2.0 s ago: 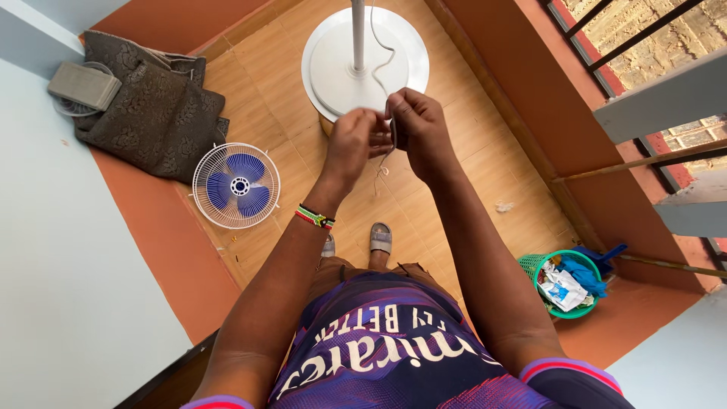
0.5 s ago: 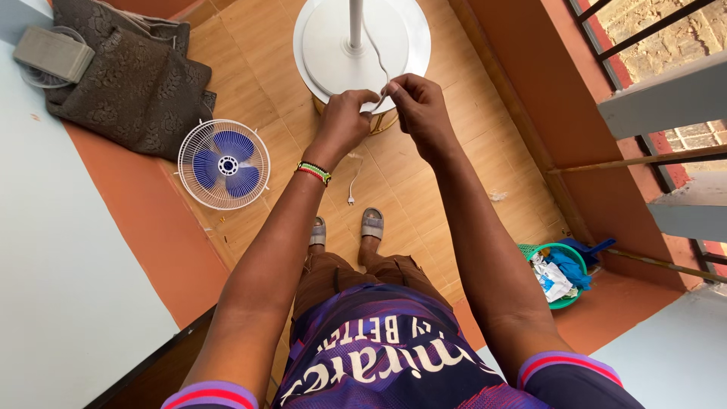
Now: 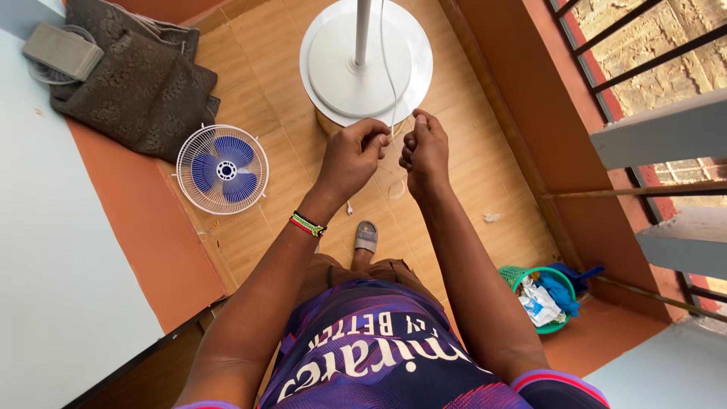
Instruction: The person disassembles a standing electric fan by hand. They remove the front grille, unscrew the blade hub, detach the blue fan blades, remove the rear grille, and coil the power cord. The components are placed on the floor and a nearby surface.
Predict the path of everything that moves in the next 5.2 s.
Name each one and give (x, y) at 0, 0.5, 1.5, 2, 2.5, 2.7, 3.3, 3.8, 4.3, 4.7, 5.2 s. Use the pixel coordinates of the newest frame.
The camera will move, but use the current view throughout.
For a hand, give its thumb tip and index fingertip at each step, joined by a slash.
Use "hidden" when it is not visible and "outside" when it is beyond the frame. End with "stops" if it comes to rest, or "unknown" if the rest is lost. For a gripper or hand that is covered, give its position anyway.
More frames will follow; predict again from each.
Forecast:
thin black twist tie: (400, 128) (379, 146) outside outside outside outside outside outside outside outside hidden
white power cord with plug: (393, 119) (379, 33) (391, 103) stops
left hand: (385, 136)/(389, 132) (372, 148)/(373, 125) (20, 380)/(17, 376) outside outside outside outside outside outside outside outside
right hand: (423, 112)/(404, 112) (451, 93)/(362, 68) (11, 329)/(20, 321) outside outside outside outside outside outside outside outside

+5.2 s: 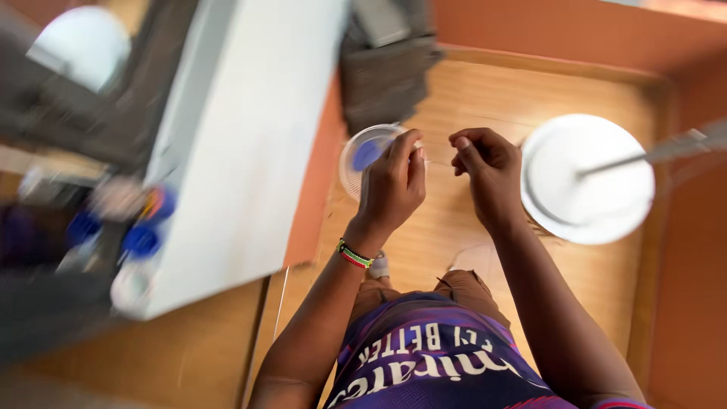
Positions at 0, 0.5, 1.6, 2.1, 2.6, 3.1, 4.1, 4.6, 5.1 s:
white pedestal fan stand with motor and round base: (630, 160) (630, 160) (630, 160) (630, 160) (626, 206) (613, 242) (568, 245) (575, 245) (612, 255)
white power cord with plug: (610, 218) (610, 218) (610, 218) (610, 218) (610, 218) (594, 263) (630, 237) (629, 237) (664, 245)
left hand: (422, 152)/(421, 133) outside outside outside outside outside outside/(723, 262) outside outside
right hand: (461, 140)/(454, 141) outside outside outside outside outside outside outside outside

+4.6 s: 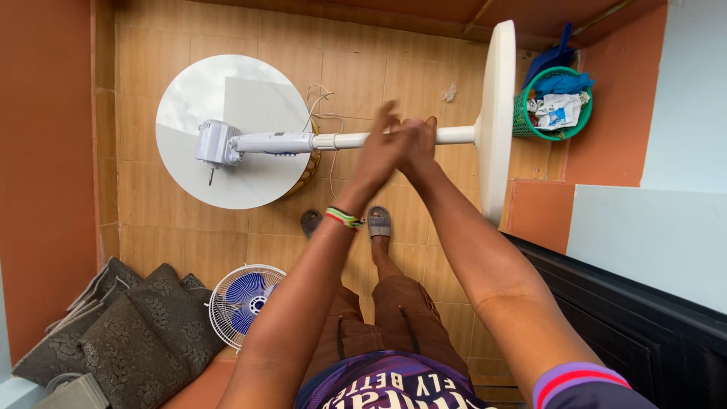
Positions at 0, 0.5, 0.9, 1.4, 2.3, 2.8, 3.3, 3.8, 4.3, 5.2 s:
white pedestal fan stand with motor and round base: (350, 141) (356, 145) (344, 190) (322, 239) (447, 241) (399, 258) (363, 312) (361, 295) (363, 292) (366, 280)
white power cord with plug: (329, 117) (329, 109) (305, 111) (308, 125) (382, 238) stops
white ribbed plastic locking nut: hidden hidden (448, 124) (434, 122) (419, 144) (402, 165) (393, 169) (396, 174) (400, 177) (394, 166)
left hand: (415, 130)/(390, 107) (502, 159)/(475, 113) (432, 135)/(419, 91) (383, 146)/(350, 77) (353, 185)/(359, 143) (321, 197)/(326, 168) (315, 211)/(312, 179) (314, 213)/(306, 180) stops
right hand: (397, 144)/(399, 137) (402, 136)/(396, 128) (429, 219)/(426, 214) (427, 120)/(444, 107) (406, 150)/(425, 129) (408, 185)/(392, 169) (390, 183)/(404, 151) (400, 180)/(400, 153) (408, 192)/(394, 166) (388, 165)/(404, 141)

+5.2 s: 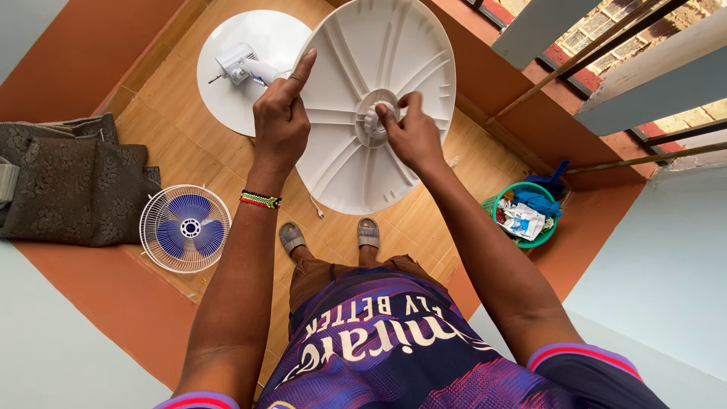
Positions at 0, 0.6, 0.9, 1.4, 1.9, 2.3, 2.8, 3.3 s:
right hand: (375, 110)/(398, 105) (383, 116)/(405, 106) (363, 126)/(378, 98) (369, 111)/(393, 107) (374, 105)/(398, 109) (374, 138)/(393, 89) (375, 133)/(386, 95) (386, 104)/(402, 110)

